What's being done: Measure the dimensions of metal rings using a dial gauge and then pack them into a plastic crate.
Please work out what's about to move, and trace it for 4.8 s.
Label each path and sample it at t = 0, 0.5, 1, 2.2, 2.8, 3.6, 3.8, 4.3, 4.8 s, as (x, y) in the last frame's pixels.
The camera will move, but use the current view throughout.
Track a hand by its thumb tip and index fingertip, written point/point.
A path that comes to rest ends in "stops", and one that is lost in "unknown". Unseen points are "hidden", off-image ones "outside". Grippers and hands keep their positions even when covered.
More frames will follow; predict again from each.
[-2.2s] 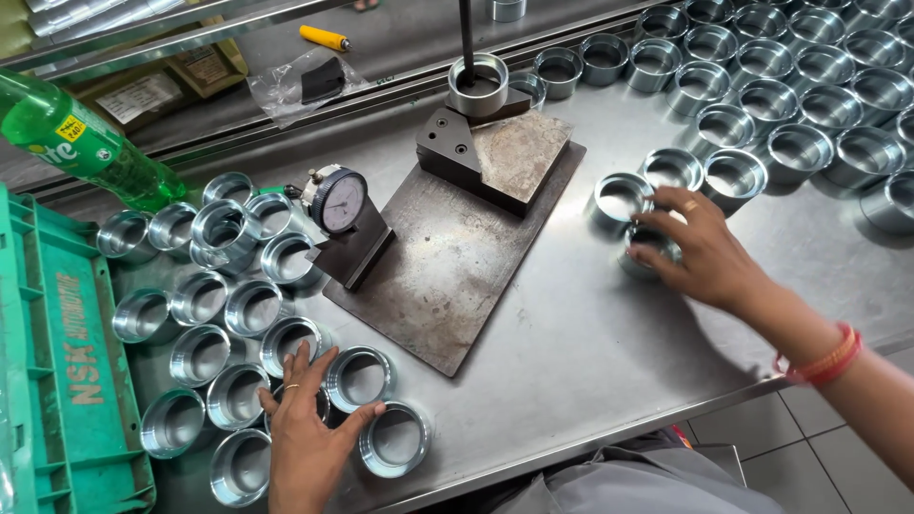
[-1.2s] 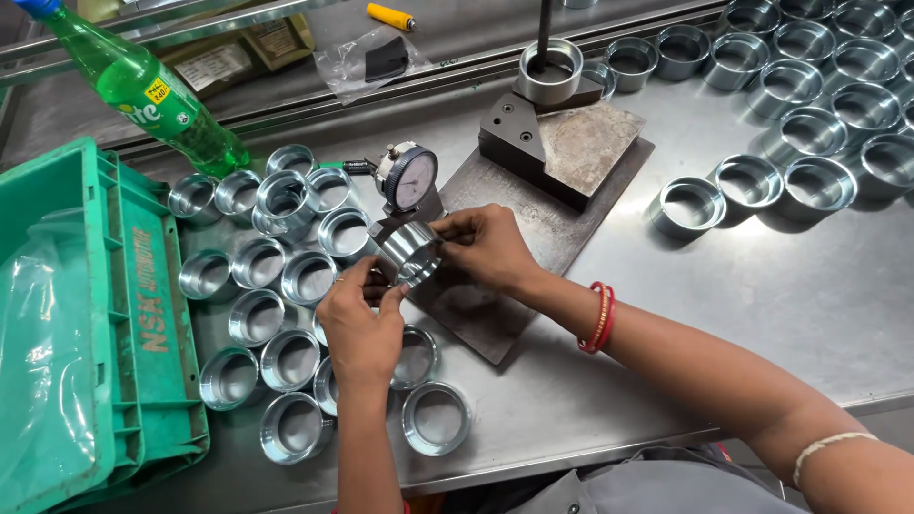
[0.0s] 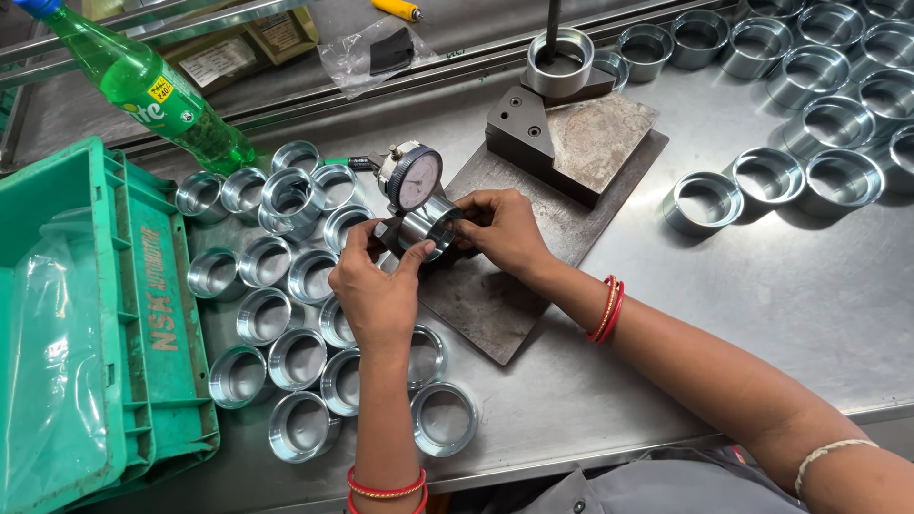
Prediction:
shiny steel ring: (428, 228) (428, 227) (437, 230) (311, 338) (305, 357) stops
shiny steel ring: (708, 203) (708, 203) (708, 203) (709, 201) (477, 294) (404, 256) (411, 251) (415, 247) (423, 244)
left hand: (432, 244)/(386, 227) (435, 238)/(389, 229) (417, 260)/(362, 243) (360, 332)/(327, 318) (470, 330)/(451, 275) (414, 278)/(382, 256) (421, 270)/(372, 242) (431, 252)/(387, 234) (435, 247)/(392, 240)
right hand: (451, 224)/(447, 214) (459, 219)/(451, 210) (468, 220)/(458, 208) (686, 245)/(697, 215) (507, 303)/(484, 264) (444, 234)/(438, 226) (445, 234)/(442, 225) (454, 226)/(444, 214) (453, 228)/(447, 215)

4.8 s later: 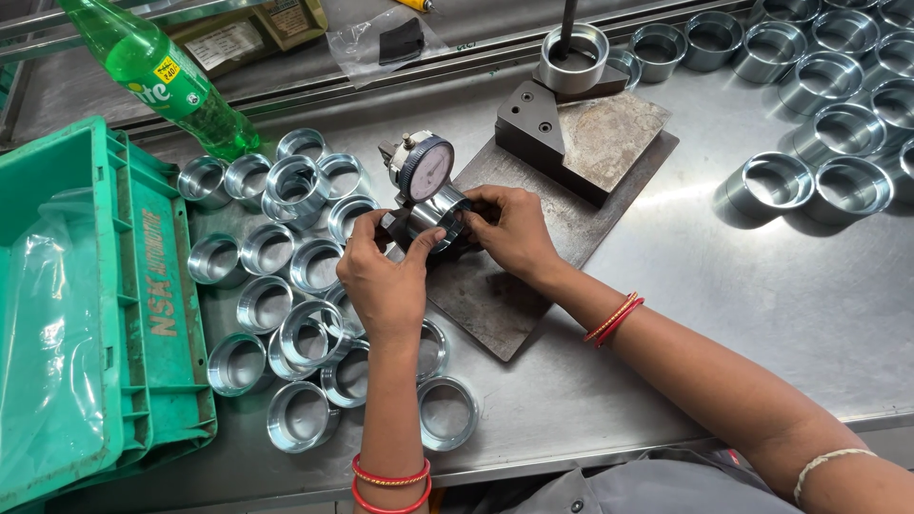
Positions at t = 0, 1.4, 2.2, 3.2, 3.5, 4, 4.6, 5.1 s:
shiny steel ring: (311, 336) (259, 310) (272, 332) stops
shiny steel ring: (438, 218) (334, 319) (334, 332) stops
shiny steel ring: (775, 184) (775, 184) (686, 238) (413, 240) (418, 235) (427, 228) (432, 224) (433, 224)
left hand: (444, 230)/(400, 222) (328, 313)/(274, 283) (393, 273)/(366, 257) (403, 280)/(383, 256) (414, 269)/(374, 235) (423, 255)/(384, 228) (432, 245)/(395, 237) (436, 242)/(394, 234)
right hand: (462, 214)/(455, 201) (366, 320)/(372, 298) (680, 261)/(687, 245) (445, 232)/(436, 222) (448, 228)/(442, 217) (451, 221)/(447, 210) stops

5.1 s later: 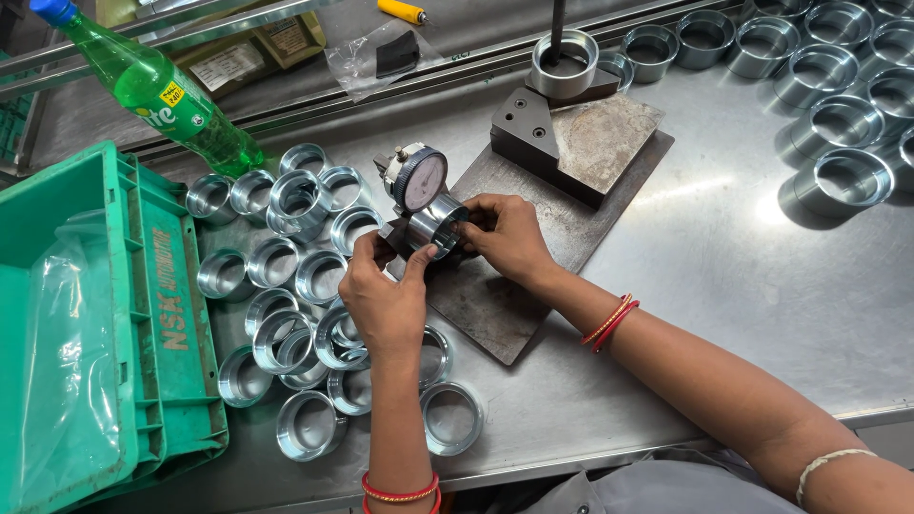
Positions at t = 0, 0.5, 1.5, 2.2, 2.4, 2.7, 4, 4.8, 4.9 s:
shiny steel ring: (284, 341) (284, 341) (284, 341) (247, 310) (250, 305) (257, 309) stops
shiny steel ring: (343, 337) (343, 337) (342, 330) (310, 308) stops
shiny steel ring: (436, 227) (436, 226) (443, 335) (350, 362) stops
shiny steel ring: (615, 71) (615, 71) (615, 71) (615, 71) (615, 71) (615, 71) (719, 117) (694, 233) (666, 238)
shiny steel ring: (648, 51) (648, 51) (648, 51) (648, 51) (648, 51) (648, 51) (714, 68) (746, 181) (746, 181)
left hand: (438, 245)/(397, 239) (439, 244)/(395, 239) (383, 341)/(309, 302) (317, 341)/(311, 295) (305, 316)/(289, 291) (353, 310)/(336, 289) (413, 358)/(394, 336) (439, 335)/(421, 308) (444, 330)/(429, 303)
right hand: (459, 226)/(455, 216) (460, 223)/(456, 217) (458, 310)/(455, 304) (380, 337)/(397, 319) (598, 193)/(594, 181) (727, 85)/(735, 55) (745, 121)/(715, 111) (683, 274)/(681, 257) (657, 272)/(657, 254)

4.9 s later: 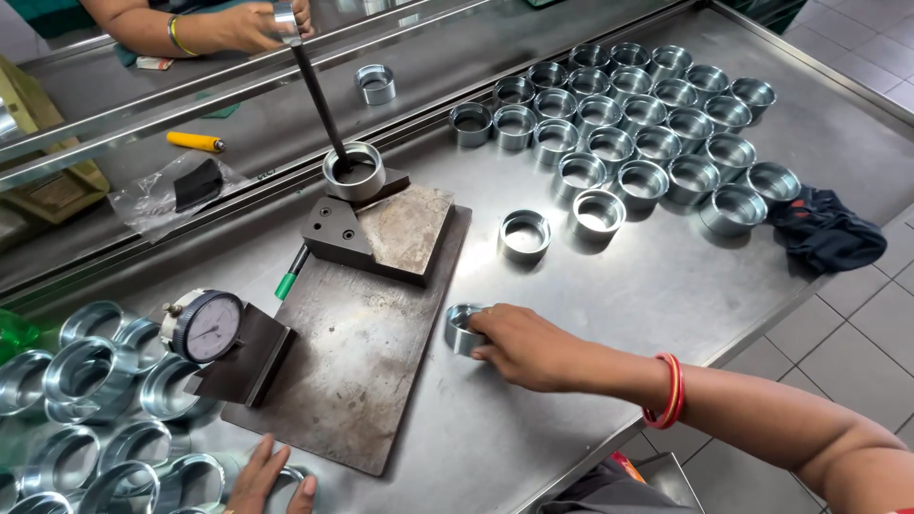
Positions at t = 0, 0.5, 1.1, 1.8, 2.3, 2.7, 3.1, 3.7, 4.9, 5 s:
shiny steel ring: (466, 328) (292, 435) (227, 415) (235, 400) (242, 394) (245, 392) (246, 390) (281, 394) outside outside
left hand: (308, 477)/(283, 452) (307, 476)/(282, 445) (242, 453)/(210, 436) (255, 422)/(186, 400) (256, 415)/(198, 407) (257, 413)/(202, 410) (260, 409)/(204, 412) (216, 471)/(136, 471) outside outside
right hand: (479, 353)/(476, 336) (332, 429)/(296, 398) (278, 382)/(262, 374) (285, 373)/(275, 365) (286, 374)/(279, 368) (290, 369)/(282, 365) (294, 365)/(279, 353) (302, 366)/(287, 350) outside outside

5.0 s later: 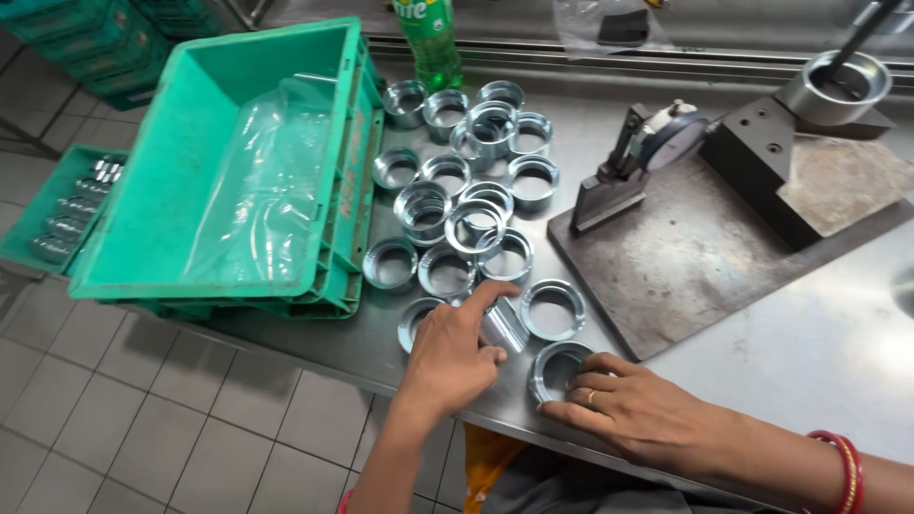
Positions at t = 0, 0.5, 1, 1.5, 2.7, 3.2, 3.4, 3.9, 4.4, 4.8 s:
shiny steel ring: (476, 228) (476, 228) (476, 228) (476, 228) (476, 228) (476, 228) (476, 228) (476, 228) (468, 206) (481, 213)
shiny steel ring: (493, 323) (243, 197) (295, 256) (318, 250) (288, 234) (300, 243) (298, 243) (292, 241) (289, 244) (294, 238)
shiny steel ring: (563, 371) (571, 367) (577, 354) (590, 340) hidden hidden hidden hidden hidden hidden
shiny steel ring: (558, 381) (558, 381) (555, 373) (577, 366) hidden hidden hidden hidden hidden hidden
shiny steel ring: (504, 257) (504, 257) (504, 257) (504, 257) (504, 257) (504, 257) (504, 257) (504, 257) (492, 249) (481, 242)
left hand: (498, 353)/(514, 287) (264, 218)/(216, 135) (297, 222)/(293, 222) (307, 235)/(292, 237) (270, 231)/(269, 242) (268, 228)/(248, 228) (269, 232)/(245, 233) (265, 235)/(251, 227) (267, 236)/(254, 231) (267, 219)/(264, 227)
right hand: (589, 420)/(544, 399) (604, 406)/(532, 377) (593, 390)/(532, 362) (601, 397)/(553, 340) (240, 268)/(255, 266) (286, 131)/(285, 138) (275, 117)/(257, 123) (344, 122)/(323, 122) (493, 242)/(442, 215) (491, 258)/(431, 214)

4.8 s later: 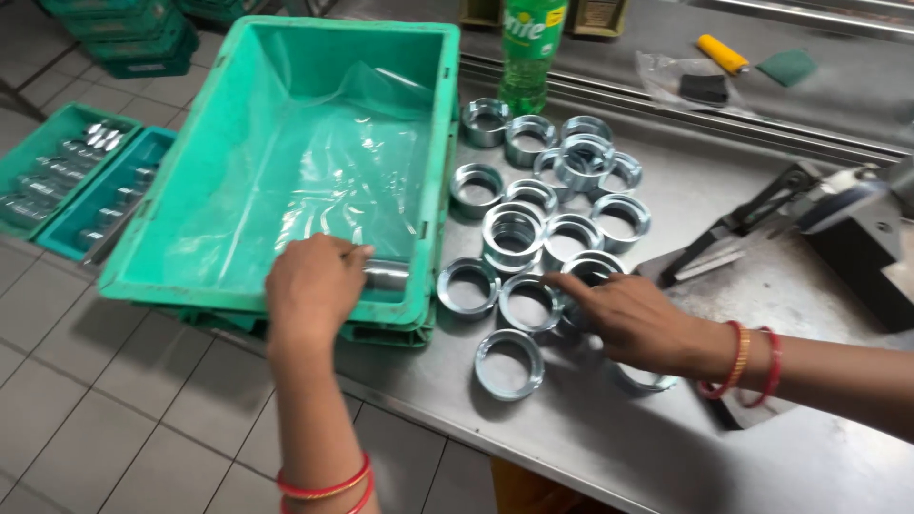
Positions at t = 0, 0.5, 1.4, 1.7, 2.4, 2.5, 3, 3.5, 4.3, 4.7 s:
shiny steel ring: (513, 234) (513, 234) (513, 234) (513, 234) (556, 273) (555, 239) (374, 204) (389, 209) stops
shiny steel ring: (590, 277) (497, 116) (271, 254) stops
shiny steel ring: (383, 274) (398, 270) stops
shiny steel ring: (583, 307) (496, 154) (254, 253) stops
shiny steel ring: (571, 240) (571, 240) (571, 240) (571, 240) (571, 240) (571, 240) (571, 240) (571, 240) (519, 227) (519, 234)
left hand: (367, 253)/(356, 259) (396, 243)/(367, 274) (397, 232)/(362, 260) (391, 239)/(358, 262) (390, 240)/(364, 267) (385, 241)/(364, 264) (370, 242)/(357, 254) (370, 234)/(352, 230) (372, 228)/(355, 223) (373, 223)/(360, 227)
right hand: (603, 328)/(542, 271) (515, 177)/(432, 78) (277, 238)/(232, 237) (478, 229)/(462, 204) (553, 311)/(504, 245) (542, 277)/(500, 196) (387, 207)/(352, 208) (407, 180)/(373, 178) (541, 245)/(504, 195) (534, 263)/(483, 193)

